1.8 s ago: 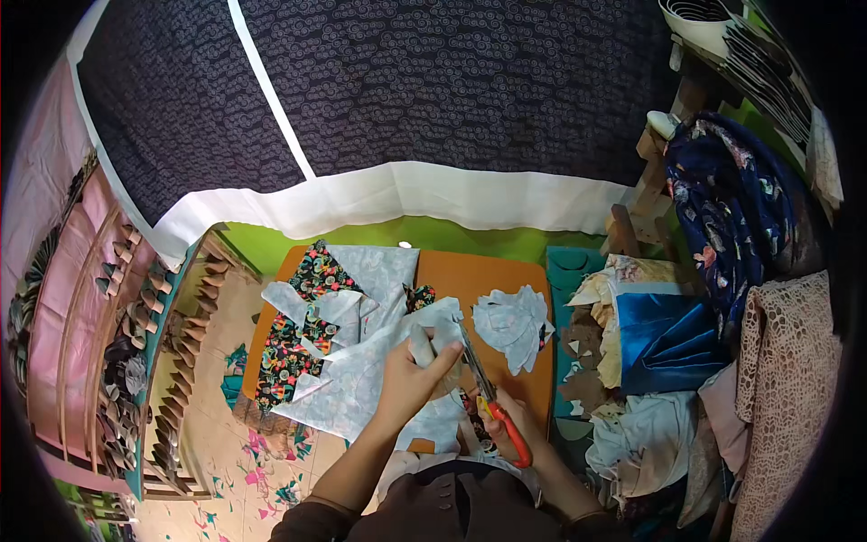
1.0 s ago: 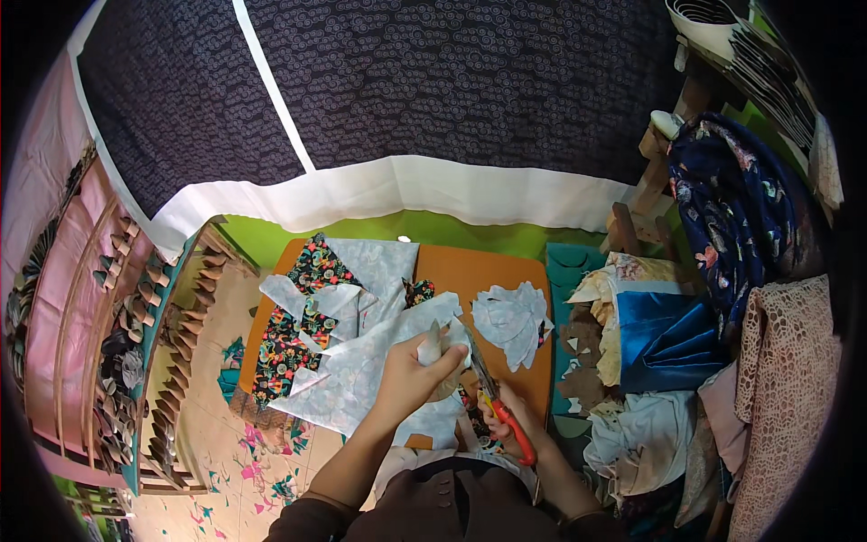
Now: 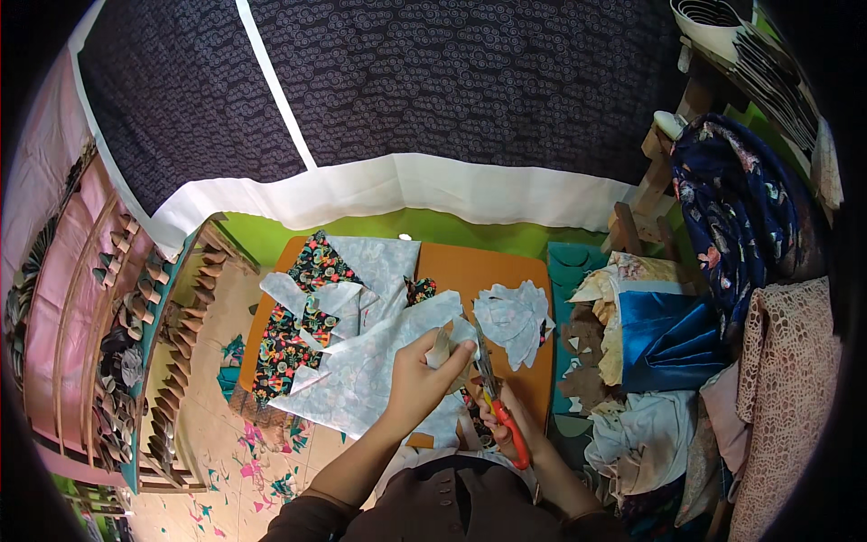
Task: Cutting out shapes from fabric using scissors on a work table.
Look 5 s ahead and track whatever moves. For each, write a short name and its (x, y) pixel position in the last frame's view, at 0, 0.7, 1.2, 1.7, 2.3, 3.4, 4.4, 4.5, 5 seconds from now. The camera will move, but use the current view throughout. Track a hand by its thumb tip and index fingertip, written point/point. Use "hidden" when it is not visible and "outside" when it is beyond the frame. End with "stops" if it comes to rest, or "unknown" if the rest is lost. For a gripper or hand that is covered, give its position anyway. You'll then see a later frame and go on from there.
scissors with red and yellow handles: (493, 397) (495, 393) (493, 392) (492, 391) (486, 393) (444, 369) (423, 345) (426, 354) (439, 352)
large floral fabric sheet with pale blue reverse: (363, 337) (365, 334) (365, 334) (362, 336) (359, 337) (330, 325) stops
left hand: (470, 345)/(457, 355) (467, 345)/(457, 353) (461, 339)/(456, 342) (466, 345)/(458, 348) (450, 346)/(443, 346) (383, 325)/(385, 332) (368, 324)/(367, 324) (362, 314)/(364, 310) (371, 338)/(371, 329)
right hand: (491, 432)/(477, 384) (497, 423)/(480, 392) (490, 424)/(481, 388) (493, 414)/(476, 390) (474, 417)/(469, 392) (425, 387)/(434, 363) (410, 353)/(417, 338) (412, 360)/(413, 353) (417, 345)/(426, 343)

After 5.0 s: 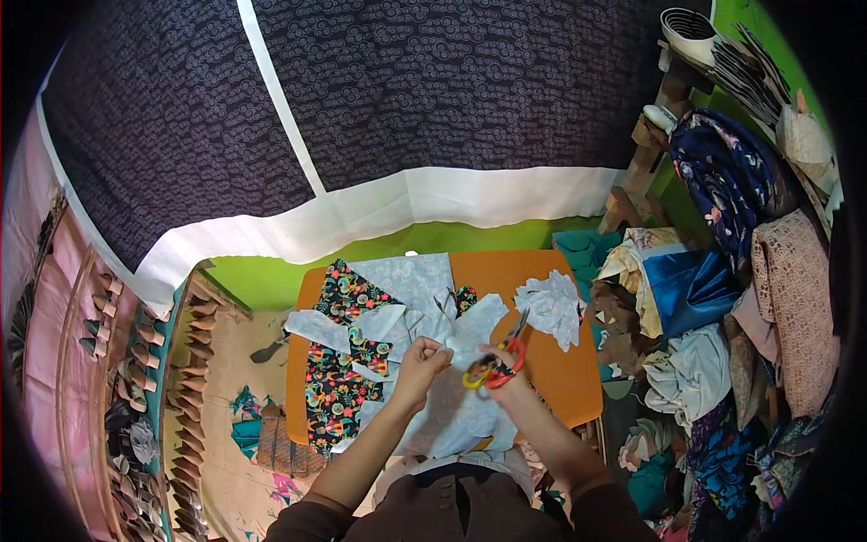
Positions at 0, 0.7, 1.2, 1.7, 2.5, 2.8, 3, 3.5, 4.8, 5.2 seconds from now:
scissors with red and yellow handles: (505, 350) (491, 304) (506, 322) (486, 382) (487, 384) (489, 386) (491, 387) (488, 389) stops
left hand: (448, 352)/(442, 343) (483, 388)/(491, 390) (452, 354)/(457, 352) (436, 328)/(436, 326) (452, 342)/(446, 346) (450, 340)/(445, 344) (451, 343)/(444, 341) (455, 349)/(437, 347) (456, 348)/(448, 356) (459, 357)/(447, 370)
right hand: (484, 348)/(490, 345) (483, 347)/(469, 310) (491, 343)/(496, 322) (481, 414)/(473, 378) (494, 408)/(469, 380) (486, 405)/(472, 387) (486, 416)/(477, 387) (486, 411)/(475, 390) (499, 415)/(473, 394) (495, 410)/(470, 399)

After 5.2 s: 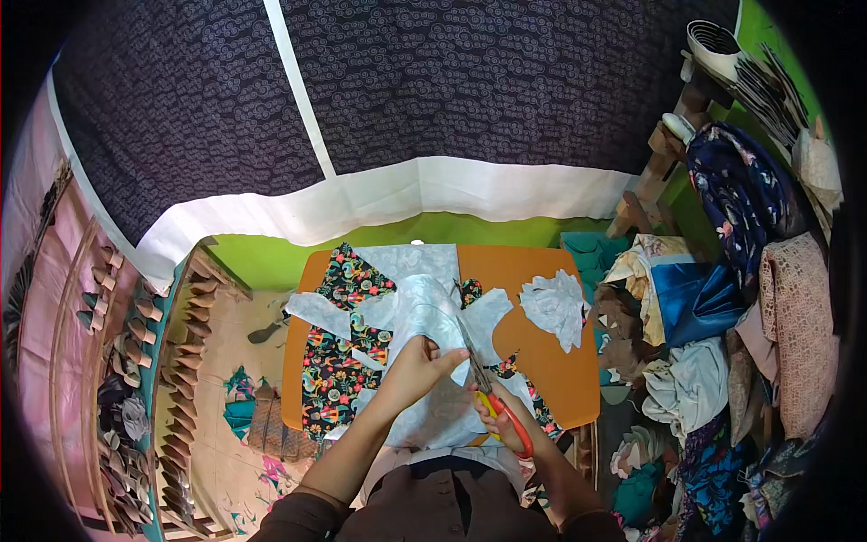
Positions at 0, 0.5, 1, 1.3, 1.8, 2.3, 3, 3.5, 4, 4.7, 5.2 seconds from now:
scissors with red and yellow handles: (486, 390) (490, 389) (486, 391) (488, 393) (490, 394) (496, 395) (496, 399) stops
left hand: (464, 351)/(450, 363) (462, 352)/(441, 361) (460, 347)/(447, 358) (462, 351)/(448, 364) (467, 368)/(446, 377) (466, 360)/(456, 361) (459, 351)/(450, 343) (461, 364)/(433, 308) (463, 362)/(443, 306) (460, 354)/(426, 298) (464, 360)/(425, 300)
right hand: (497, 407)/(471, 394) (501, 410)/(476, 394) (501, 414)/(475, 389) (498, 414)/(473, 395) (503, 416)/(475, 396) (499, 413)/(482, 399) (508, 420)/(480, 400) (509, 421)/(488, 405) (506, 414)/(485, 403) (512, 420)/(485, 405) (513, 424)/(488, 402)

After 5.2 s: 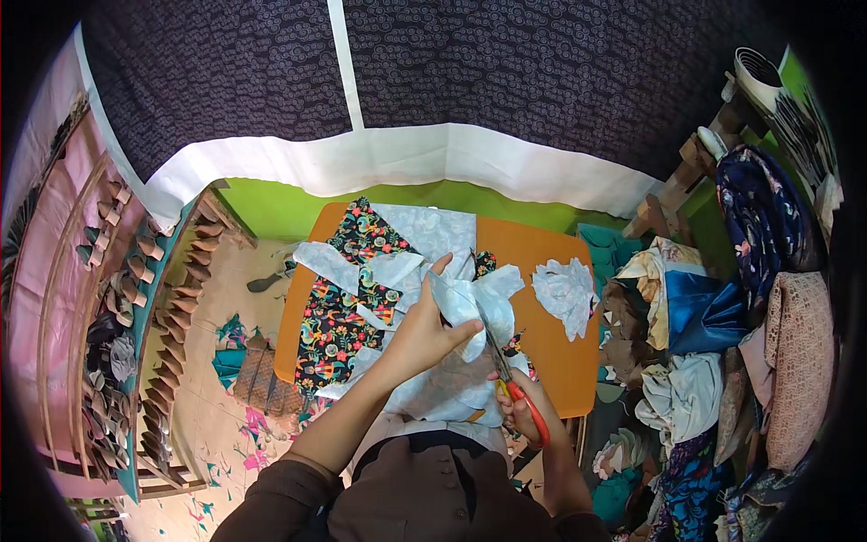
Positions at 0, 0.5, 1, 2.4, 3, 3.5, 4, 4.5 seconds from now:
left hand: (478, 328)/(446, 260) (468, 336)/(441, 262) (464, 321)/(430, 258) (469, 319)/(427, 251) (470, 338)/(437, 257) (472, 331)/(438, 259) (478, 328)/(442, 261) (481, 335)/(450, 261)
right hand: (520, 400)/(492, 376) (510, 395)/(483, 375) (503, 395)/(481, 372) (508, 397)/(485, 370) (511, 393)/(484, 370) (521, 398)/(489, 374) (520, 405)/(487, 372) (525, 404)/(490, 375)

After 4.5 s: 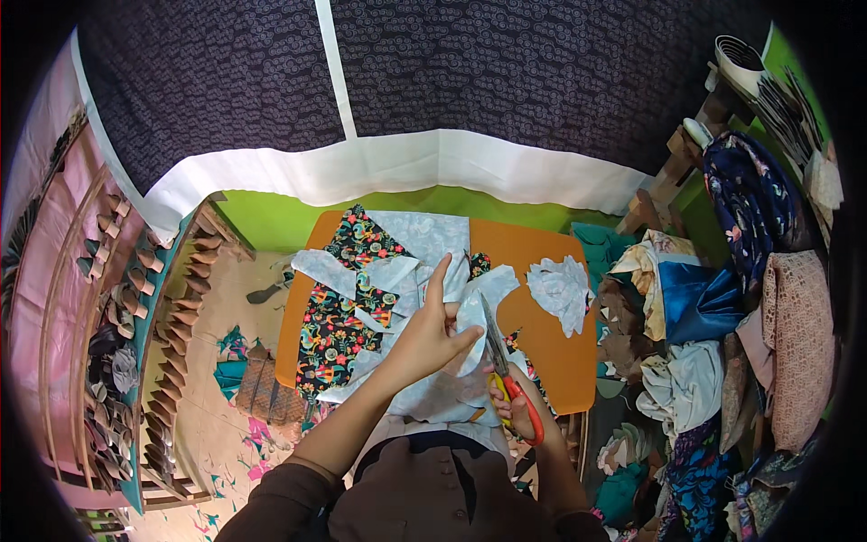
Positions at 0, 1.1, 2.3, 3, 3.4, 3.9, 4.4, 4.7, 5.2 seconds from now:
scissors with red and yellow handles: (504, 374) (498, 371) (504, 346) (493, 366) (495, 368) (495, 368) (493, 367) (505, 357) (491, 322)
small curved pale blue fabric cutout: hidden hidden (467, 338) (467, 336) (467, 339) (461, 348) (453, 350) (448, 345) (459, 337)
left hand: (475, 331)/(442, 260) (469, 316)/(432, 255) (466, 318)/(462, 306) (469, 310)/(465, 310) (470, 310)/(466, 311) (469, 314)/(466, 315) (465, 318)/(461, 323) (463, 310)/(460, 314) (454, 301)/(454, 310)
right hand: (522, 396)/(486, 371) (508, 389)/(484, 370) (482, 361)/(491, 331) (491, 390)/(478, 355) (494, 390)/(480, 360) (491, 383)/(477, 365) (486, 387)/(479, 363) (500, 375)/(490, 357) (470, 347)/(475, 321)

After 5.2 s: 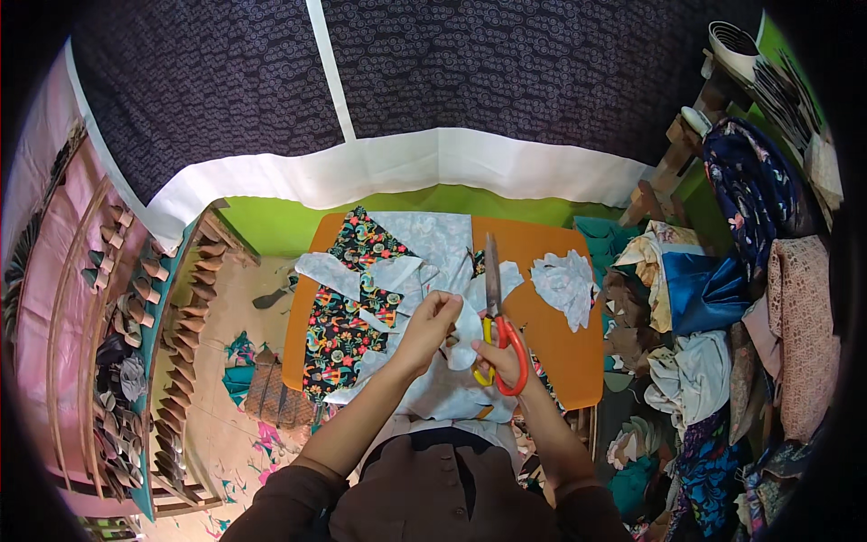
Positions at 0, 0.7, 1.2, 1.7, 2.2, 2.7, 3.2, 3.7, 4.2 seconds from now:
scissors with red and yellow handles: (496, 318) (514, 323) (506, 338) (499, 341) (500, 348) stops
small curved pale blue fabric cutout: (465, 335) (471, 337) (448, 317) (432, 309) (443, 322) (517, 324) (552, 312) (562, 281) (564, 281)
left hand: (458, 299)/(458, 308) (464, 340)/(466, 344) (446, 314)/(449, 304) (421, 298)/(429, 303) (434, 314)/(441, 314) (504, 323)/(508, 326) (537, 306)/(537, 298) (531, 287)/(521, 278) (452, 341)/(449, 336)
right hand: (475, 345)/(480, 319) (491, 337)/(501, 314) (492, 351)/(492, 335) (494, 351)/(505, 337) (496, 360)/(505, 351) (530, 332)/(519, 328) (561, 318)/(562, 304) (573, 298)/(582, 274) (510, 352)/(506, 341)

